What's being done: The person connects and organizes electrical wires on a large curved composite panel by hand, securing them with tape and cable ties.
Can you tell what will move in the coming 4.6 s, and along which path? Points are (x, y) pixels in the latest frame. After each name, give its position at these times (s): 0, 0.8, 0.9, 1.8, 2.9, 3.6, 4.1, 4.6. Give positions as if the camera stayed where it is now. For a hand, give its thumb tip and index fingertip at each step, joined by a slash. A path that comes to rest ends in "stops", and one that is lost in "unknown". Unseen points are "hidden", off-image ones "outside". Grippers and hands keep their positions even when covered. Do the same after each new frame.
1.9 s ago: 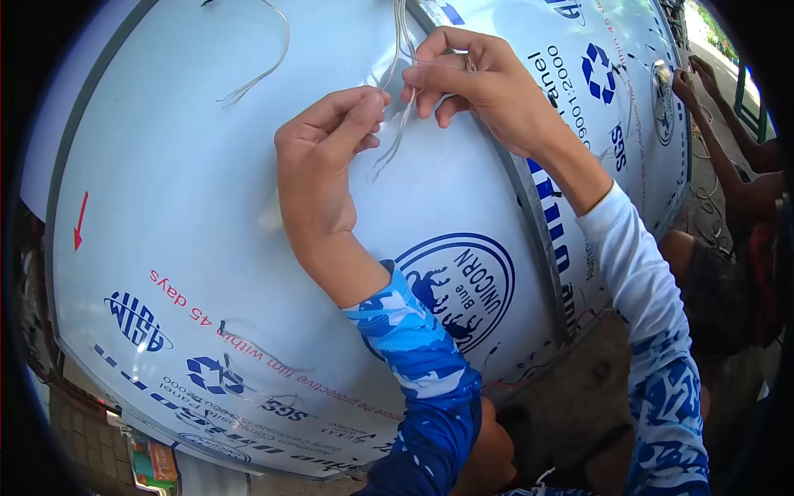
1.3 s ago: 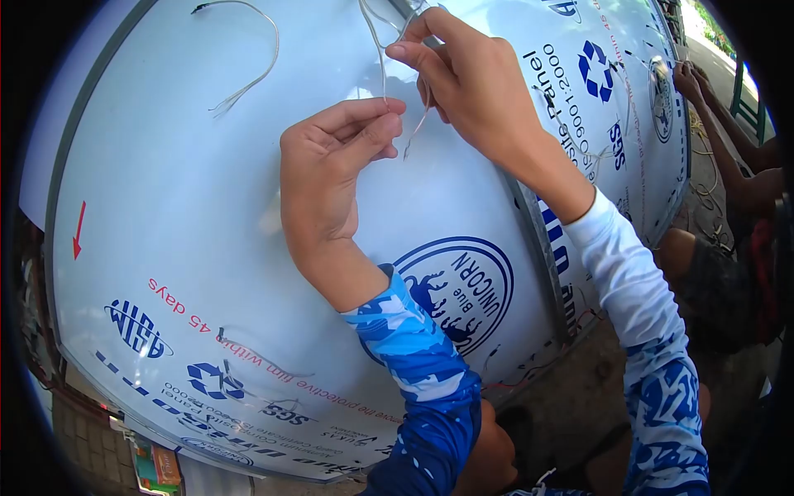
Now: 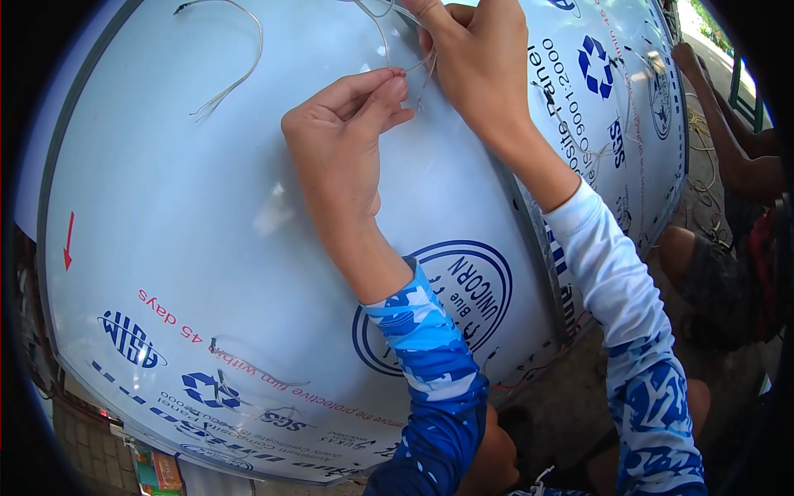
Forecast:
bunch of white wires: (391, 31) (356, 40) (341, 52) (302, 42) (374, 19) (351, 21) (357, 24) (366, 19)
single white wire lead: (261, 43) (261, 43) (261, 43) (261, 43) (276, 18) (266, 23) (263, 12) (260, 12)
left hand: (402, 80)/(394, 69) (309, 89)/(310, 84) (291, 99)/(292, 94) (239, 98)/(238, 91) (330, 76)/(333, 73) (297, 80)/(306, 72) (304, 80)/(315, 76) (315, 84)/(324, 81)
right hand: outside (398, 101)/(409, 102) (398, 114)/(408, 113) (265, 126)/(266, 120) (360, 67)/(351, 73) (377, 46)/(377, 39) (416, 59)/(399, 57) (376, 43)/(369, 46)

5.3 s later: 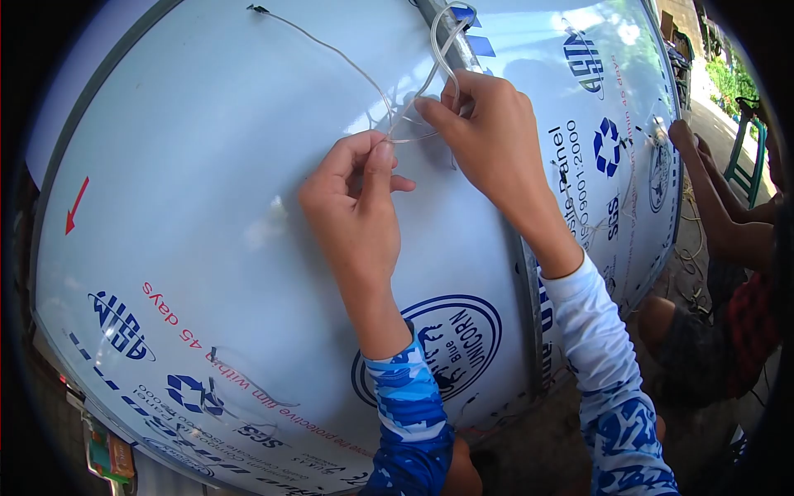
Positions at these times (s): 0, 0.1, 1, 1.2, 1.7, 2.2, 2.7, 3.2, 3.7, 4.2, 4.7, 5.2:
bunch of white wires: (434, 77) (435, 72) (431, 94) (428, 96) (399, 121) (376, 130) (365, 115) (363, 122) (375, 127) (391, 115) (392, 103) (402, 97)
single white wire lead: (335, 52) (335, 51) (339, 47) (343, 51) (351, 50) (355, 58) (313, 35) (318, 43) (332, 64) (357, 53) (383, 43) hidden
left hand: (383, 142)/(385, 137) (383, 141)/(384, 137) (364, 142)/(369, 137) (363, 140)/(368, 135) (369, 141)/(373, 138) (363, 144)/(364, 140) (366, 140)/(347, 120) (357, 141)/(348, 123) (355, 141)/(360, 132) (377, 136)/(400, 138) (402, 126)/(381, 115) (385, 122)/(411, 113)
right hand: (434, 109)/(458, 122) (438, 104)/(457, 113) (405, 135)/(398, 135) (426, 137)/(408, 138) (399, 137)/(360, 114) (406, 128)/(377, 112) (398, 116)/(397, 114) (380, 118)/(384, 117) (387, 138)/(379, 132) (402, 88)/(387, 98) (417, 76)/(402, 83) (418, 68)/(404, 76)

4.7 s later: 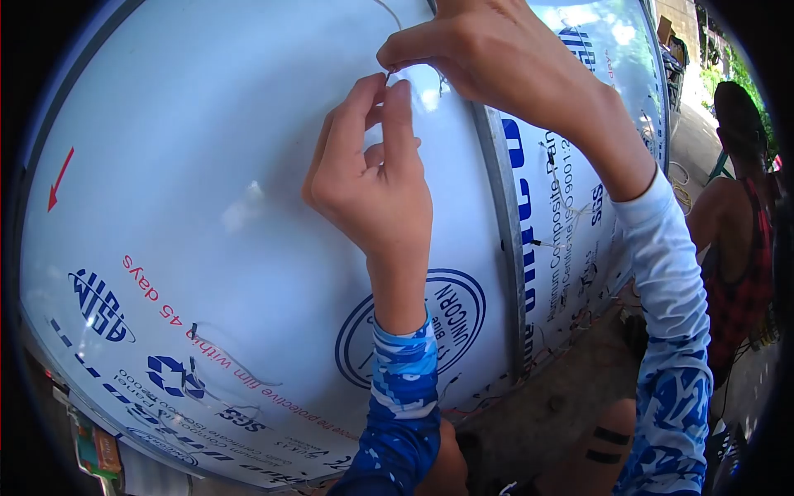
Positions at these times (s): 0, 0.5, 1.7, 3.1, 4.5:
bunch of white wires: (395, 67) (405, 63) (394, 61) (402, 68) (414, 62)
left hand: (404, 90)/(383, 78) (387, 85)/(414, 78) (392, 91)/(360, 85) (411, 89)/(417, 84) (417, 91)/(408, 84)
right hand: (422, 44)/(406, 50) (422, 37)/(409, 43) (401, 41)/(405, 43) (423, 36)/(412, 38) (422, 63)/(418, 83)

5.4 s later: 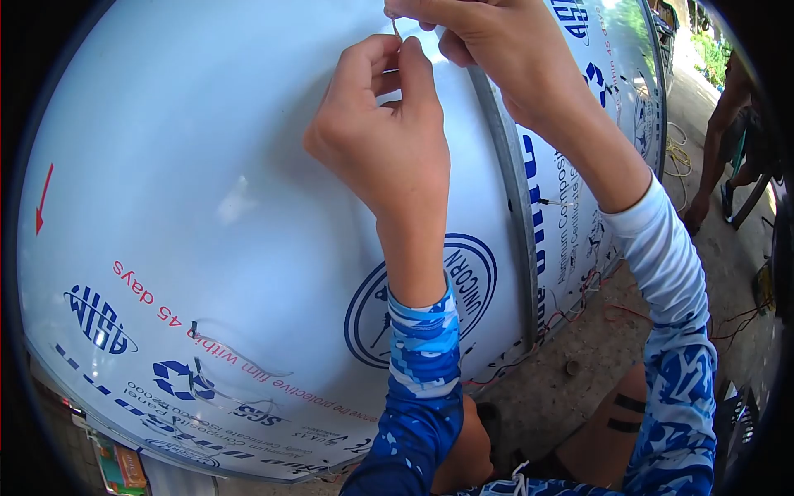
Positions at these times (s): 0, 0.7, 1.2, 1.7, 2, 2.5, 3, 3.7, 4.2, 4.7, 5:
bunch of white wires: (395, 17) (334, 0) (368, 19) (350, 19) (351, 12) (351, 12) (364, 2) (381, 5) outside outside (386, 4)
left hand: (407, 51)/(400, 50) (317, 61)/(333, 48) (306, 73)/(335, 66) (335, 62)/(323, 61) (328, 73)/(333, 68) (335, 68)/(332, 68) (346, 65)/(357, 66) (339, 54)/(358, 54) (366, 46)/(340, 36) (367, 35)/(365, 39) (370, 38)/(382, 60)
right hand: outside/(401, 27) (354, 6)/(337, 22) (403, 16)/(401, 16) (350, 46)/(340, 51) (357, 41)/(340, 39) (352, 35)/(343, 40) (353, 21)/(352, 24) (365, 36)/(349, 46) (367, 19)/(371, 40) (365, 20)/(349, 35) (372, 33)/(377, 50)

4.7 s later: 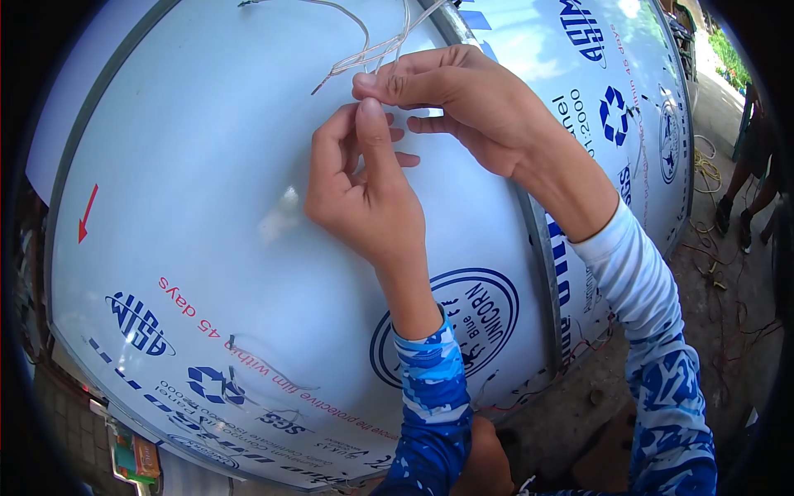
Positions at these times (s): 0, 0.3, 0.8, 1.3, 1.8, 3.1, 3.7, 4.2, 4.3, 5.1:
bunch of white wires: (385, 50) (388, 67) (395, 47) (388, 66) (401, 57) (403, 59) (407, 54) (403, 59) (403, 59) (392, 60)
single white wire lead: (337, 7) (362, 39) (388, 23) (370, 37) (387, 36) hidden hidden hidden hidden hidden
left hand: (372, 101)/(373, 102) (376, 103)/(390, 119) (375, 135)/(362, 138) (382, 118)/(375, 118) (392, 104)/(416, 102) (417, 105)/(408, 108) (423, 104)/(393, 104) (412, 107)/(402, 103) (408, 108)/(407, 107) (392, 110)/(402, 113)
right hand: (371, 85)/(360, 96) (379, 95)/(385, 110) (403, 72)/(392, 77) (387, 97)/(380, 111) (400, 88)/(402, 109) (397, 71)/(410, 89) (395, 61)/(420, 88) (396, 72)/(420, 97) (397, 75)/(420, 99) (389, 74)/(413, 97)

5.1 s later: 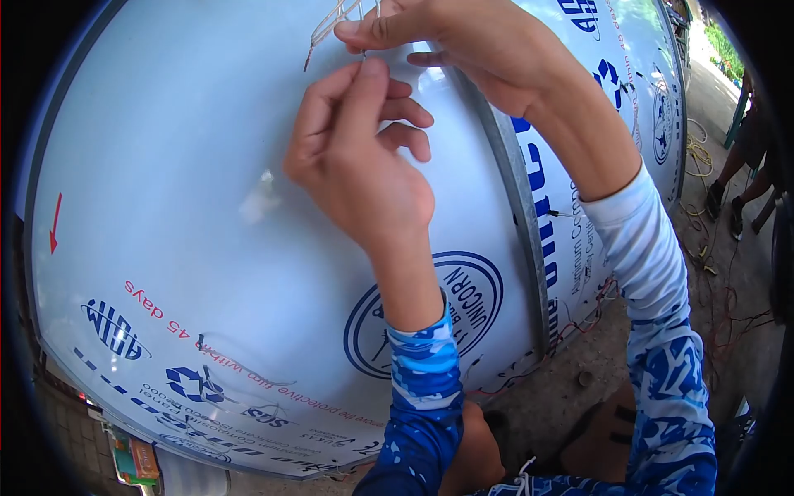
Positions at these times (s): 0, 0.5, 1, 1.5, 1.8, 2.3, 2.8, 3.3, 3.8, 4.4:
bunch of white wires: (350, 12) outside (336, 12) outside (342, 7) (334, 31) hidden hidden hidden hidden
left hand: (351, 73)/(363, 76) (369, 67)/(344, 66) (359, 74)/(346, 68) (376, 62)/(390, 57) (396, 64)/(366, 61) (353, 96)/(363, 104) (406, 138)/(427, 145) (571, 218)/(567, 190) (610, 252)/(600, 215) (622, 256)/(607, 227)
right hand: (345, 29)/(376, 55) (343, 17)/(379, 39) (332, 25)/(393, 48) (345, 9)/(365, 31) (345, 17)/(382, 40) (344, 29)/(358, 36) (311, 43)/(343, 98) (603, 166)/(602, 167) (641, 270)/(638, 271) (605, 413)/(608, 415)

